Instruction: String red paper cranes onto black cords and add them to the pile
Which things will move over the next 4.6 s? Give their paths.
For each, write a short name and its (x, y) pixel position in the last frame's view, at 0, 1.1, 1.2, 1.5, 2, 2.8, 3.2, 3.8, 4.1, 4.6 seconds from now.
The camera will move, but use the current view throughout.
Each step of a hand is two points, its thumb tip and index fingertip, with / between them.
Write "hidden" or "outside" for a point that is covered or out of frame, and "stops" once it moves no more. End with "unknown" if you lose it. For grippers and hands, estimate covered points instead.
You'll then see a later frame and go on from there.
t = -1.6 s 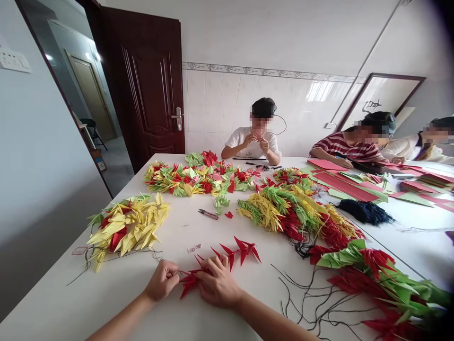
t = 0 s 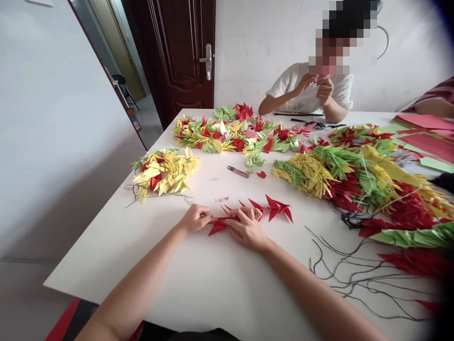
string of red paper cranes on a black cord: (248, 212) (248, 208) (250, 210) (249, 206) (243, 201) (244, 200) (244, 200) (241, 201) stops
left hand: (208, 218)/(198, 218) (217, 221)/(219, 201) (219, 219)/(223, 205) (211, 207)/(215, 203) (213, 206)/(214, 203) (212, 205)/(212, 202) (212, 208)/(213, 201) (180, 202)/(168, 209) (205, 224)/(202, 214) (176, 210)/(175, 211)
right hand: (231, 224)/(223, 221) (233, 216)/(230, 213) (234, 218)/(227, 213) (237, 217)/(226, 203) (242, 210)/(232, 197) (231, 218)/(224, 215) (288, 195)/(279, 193) (269, 208)/(269, 204) stops

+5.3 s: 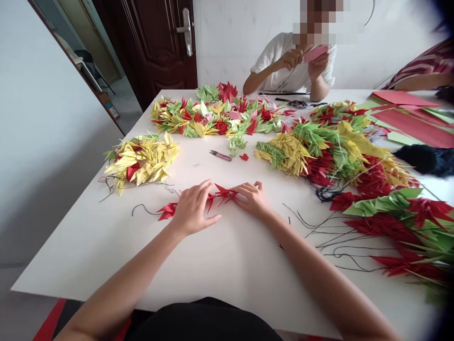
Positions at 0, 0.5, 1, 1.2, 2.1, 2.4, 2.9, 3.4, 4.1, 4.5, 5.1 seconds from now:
string of red paper cranes on a black cord: (210, 199) (201, 199) (201, 201) (202, 202) (208, 196) (211, 196) (216, 198) (218, 195) stops
left hand: (214, 211)/(215, 186) (220, 208)/(216, 189) (212, 199)/(217, 201) (212, 198)/(219, 202) (208, 201)/(210, 190) (206, 195)/(211, 195) (214, 197)/(219, 196) (212, 195)/(212, 194) (210, 196)/(215, 194) (212, 196)/(215, 190) (208, 195)/(212, 194)
right hand: (234, 196)/(230, 191) (232, 193)/(227, 192) (229, 198)/(226, 195) (226, 200)/(223, 196) (234, 192)/(229, 192) (231, 193)/(227, 192) (224, 198)/(220, 194) (232, 191)/(227, 193) (227, 196)/(222, 192) stops

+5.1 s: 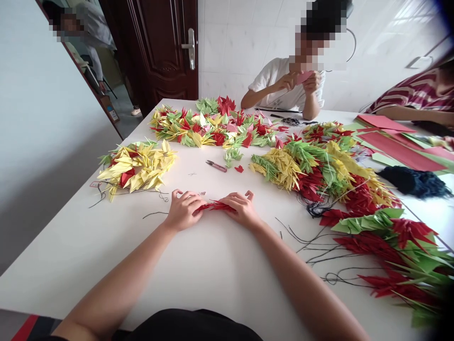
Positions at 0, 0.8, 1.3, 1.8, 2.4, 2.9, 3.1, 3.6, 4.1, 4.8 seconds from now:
left hand: (202, 205)/(207, 205) (200, 203)/(206, 202) (196, 210)/(204, 203) (192, 201)/(196, 210) (197, 204)/(203, 210) (203, 205)/(209, 210) (201, 205)/(209, 210) (192, 202)/(198, 212) stops
right hand: (223, 205)/(219, 202) (227, 202)/(222, 203) (227, 201)/(222, 202) (227, 201)/(222, 203) (222, 209)/(218, 200) (217, 210)/(216, 201) (222, 205)/(220, 204) (226, 205)/(222, 202) (227, 205)/(227, 193) (220, 205)/(211, 199)

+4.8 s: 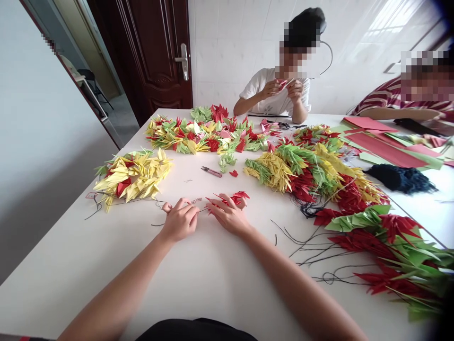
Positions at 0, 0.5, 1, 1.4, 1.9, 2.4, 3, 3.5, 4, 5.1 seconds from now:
string of red paper cranes on a black cord: (215, 207) (216, 208) (216, 209) (217, 208) (216, 210) (212, 215) stops
left hand: (192, 210)/(196, 216) (191, 212)/(192, 218) (186, 210)/(190, 211) (199, 213)/(201, 214) (203, 219)/(206, 201) (209, 220)/(223, 212) (216, 222)/(217, 206) (207, 216)/(214, 215) (205, 214)/(212, 213) (211, 216)/(218, 213)
right hand: (216, 210)/(207, 205) (224, 210)/(218, 202) (254, 199)/(232, 192) (237, 212)/(233, 201) (241, 211)/(232, 201) (230, 222)/(226, 209) (225, 225)/(222, 212) (228, 222)/(227, 211) (227, 221)/(226, 212) (223, 227)/(220, 206)

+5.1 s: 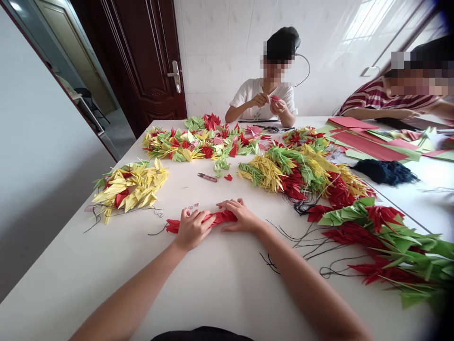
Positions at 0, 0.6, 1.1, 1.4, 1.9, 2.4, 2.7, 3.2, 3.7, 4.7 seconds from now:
left hand: (208, 220)/(215, 217) (200, 221)/(208, 217) (206, 221)/(209, 224) (202, 219)/(205, 223) (205, 225)/(207, 211) (193, 220)/(199, 216) (204, 218)/(207, 214) (211, 221)/(211, 214) (207, 221)/(212, 214) (199, 217)/(200, 222)
right hand: (220, 230)/(217, 209) (225, 219)/(222, 211) (224, 223)/(220, 213) (225, 222)/(221, 213) (226, 223)/(220, 214) (227, 222)/(222, 214) (226, 223)/(222, 214) (219, 229)/(217, 210) (215, 227)/(214, 215) (223, 224)/(223, 212)

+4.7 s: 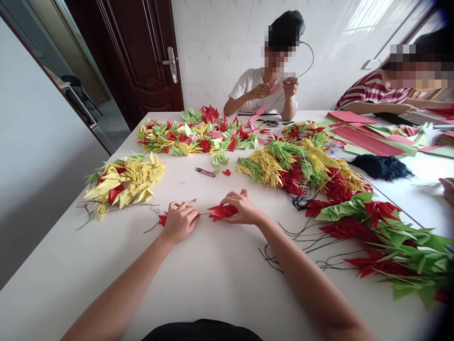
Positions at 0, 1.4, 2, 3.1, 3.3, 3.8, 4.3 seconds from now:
left hand: (196, 213)/(198, 218) (201, 219)/(202, 213) (191, 225)/(193, 221) (191, 210)/(193, 213) (186, 206)/(189, 209) (194, 208)/(199, 212) (196, 218)/(203, 220)
right hand: (221, 220)/(221, 208) (229, 218)/(224, 198) (237, 214)/(231, 206) (232, 202)/(220, 201) (232, 202)/(221, 205) (227, 206)/(224, 202) (209, 220)/(206, 210)

